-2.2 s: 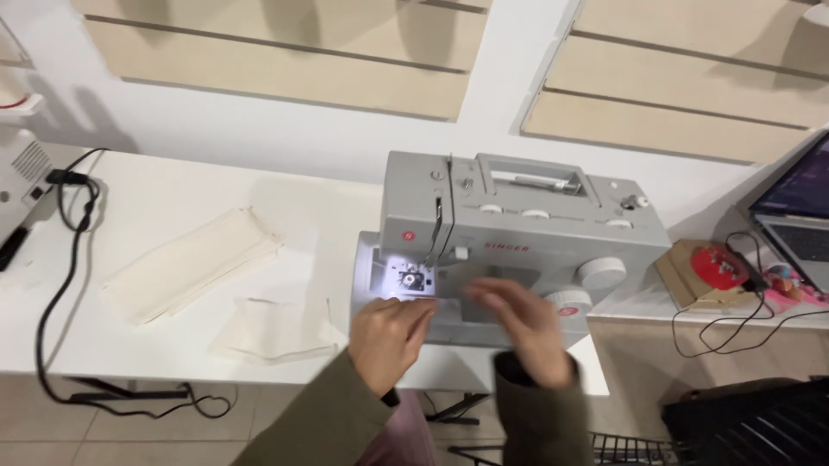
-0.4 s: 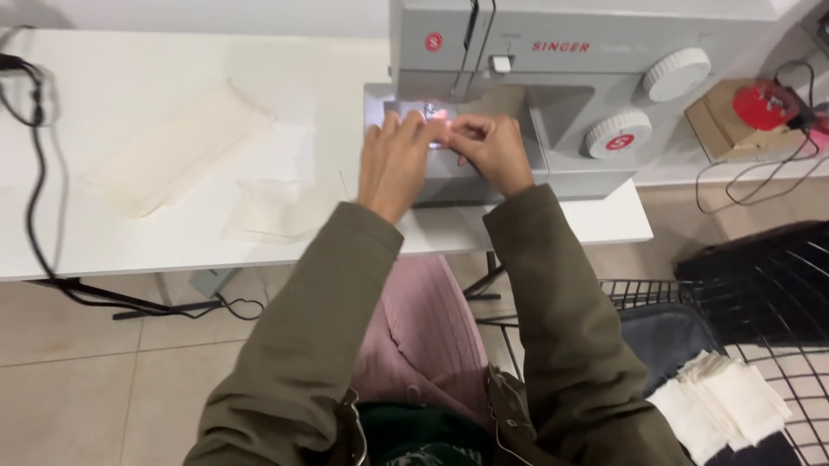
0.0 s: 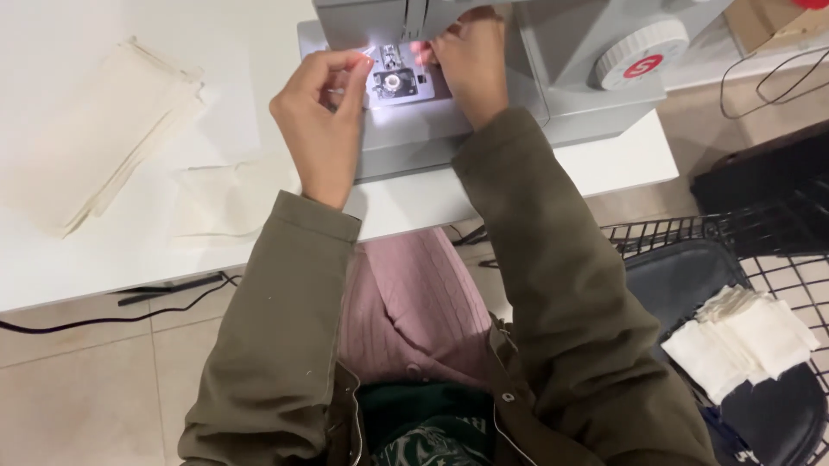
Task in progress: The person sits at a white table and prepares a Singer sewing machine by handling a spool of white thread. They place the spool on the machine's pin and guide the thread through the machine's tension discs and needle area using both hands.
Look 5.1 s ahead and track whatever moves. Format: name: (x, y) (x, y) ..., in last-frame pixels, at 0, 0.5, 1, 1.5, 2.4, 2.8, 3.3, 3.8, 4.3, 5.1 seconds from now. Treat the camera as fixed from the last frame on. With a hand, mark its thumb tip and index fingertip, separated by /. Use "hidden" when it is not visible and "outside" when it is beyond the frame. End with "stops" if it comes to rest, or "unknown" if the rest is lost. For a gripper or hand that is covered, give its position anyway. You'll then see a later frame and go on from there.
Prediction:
white sewing thread: (389, 50) (421, 141) (373, 221) (383, 215) (368, 223) (427, 114) (402, 70) (407, 77) (402, 81) (395, 80)
left hand: (372, 64)/(366, 66) (401, 126)/(412, 96) (368, 233)/(356, 221) (344, 244)/(326, 238) (358, 232)/(350, 229) (345, 200)/(339, 201) (349, 217)/(343, 214) (353, 219)/(346, 213) (355, 221)/(348, 215) (359, 221)/(353, 215)
right hand: (437, 34)/(430, 43) (434, 166)/(438, 157) (390, 226)/(376, 199) (425, 199)/(420, 188) (381, 238)/(371, 218) (446, 123)/(447, 109) (405, 66)/(419, 74) (410, 73)/(424, 102) (401, 81)/(413, 75) (400, 77)/(409, 68)

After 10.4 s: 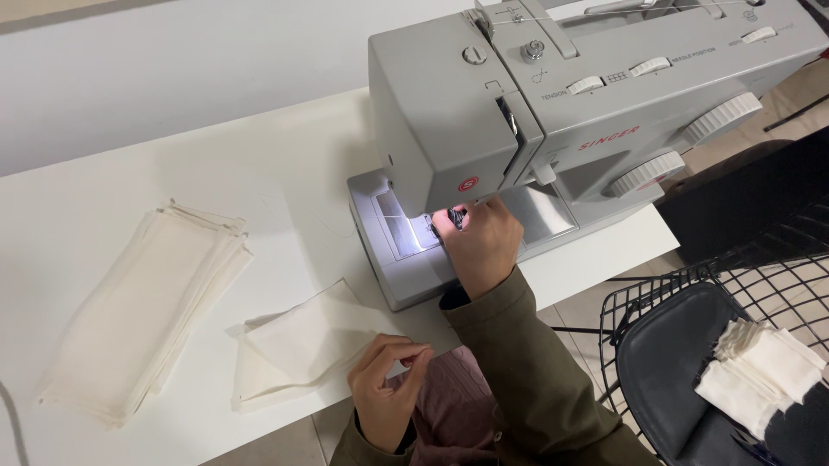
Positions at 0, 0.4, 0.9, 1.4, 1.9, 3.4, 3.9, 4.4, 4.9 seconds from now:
white sewing thread: (438, 214) (438, 213) (443, 214) (424, 201) (440, 205) (403, 203) (427, 238) (403, 213) (419, 207)
left hand: (430, 352)/(423, 349) (430, 353)/(425, 349) (431, 373)/(426, 365) (410, 208)/(396, 187) (429, 187)/(421, 172) (386, 218)/(383, 194) (362, 287)/(395, 264) (365, 264)/(381, 241) (430, 203)/(406, 174)
right hand: (440, 210)/(451, 206) (440, 210)/(450, 202) (444, 211)/(457, 202) (464, 206)/(468, 210) (460, 205)/(459, 207) (515, 239)/(482, 220) (465, 227)/(462, 204) (467, 207)/(474, 204) (467, 205)/(477, 203)

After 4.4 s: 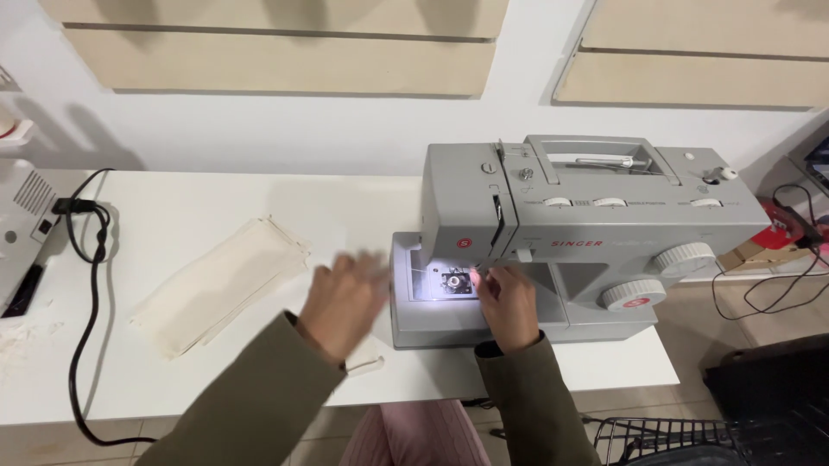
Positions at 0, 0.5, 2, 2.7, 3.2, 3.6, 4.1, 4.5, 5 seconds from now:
white sewing thread: (421, 268) (436, 268) (414, 272) (441, 283) (443, 289) (439, 288) (452, 283) (457, 283) (459, 274)
left hand: (382, 297)/(399, 284) (446, 268)/(433, 242) (380, 275)/(379, 274) (438, 263)/(422, 249) (450, 261)/(442, 243) (439, 260)/(434, 249) (439, 284)/(445, 272) (442, 294)/(457, 282) (433, 297)/(454, 291)
right hand: (473, 278)/(480, 277) (474, 275)/(482, 276) (475, 278)/(471, 278) (465, 302)/(459, 302) (466, 309)/(460, 309) (471, 294)/(465, 296) (474, 282)/(464, 289) (470, 282)/(469, 287) (465, 275)/(468, 286)

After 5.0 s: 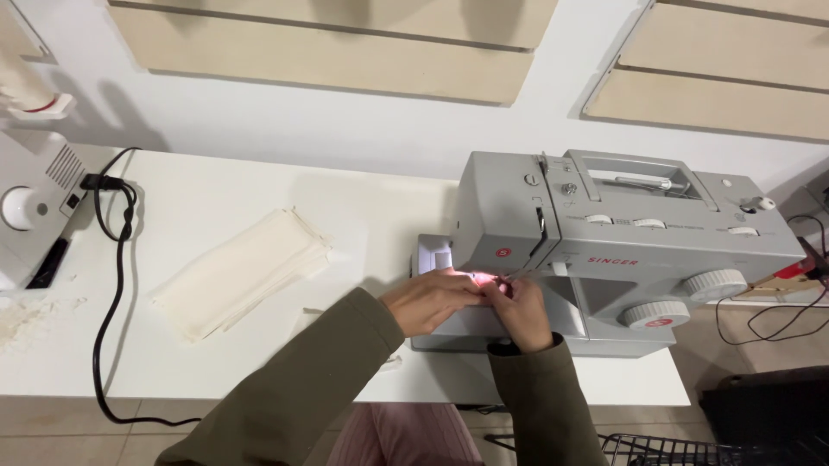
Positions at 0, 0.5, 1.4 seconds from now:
white sewing thread: (484, 285) (446, 271) (463, 297)
left hand: (459, 307)/(481, 302) (415, 270)/(422, 258) (437, 336)/(448, 336)
right hand: (490, 285)/(491, 296) (492, 285)/(485, 288) (498, 300)/(483, 284)

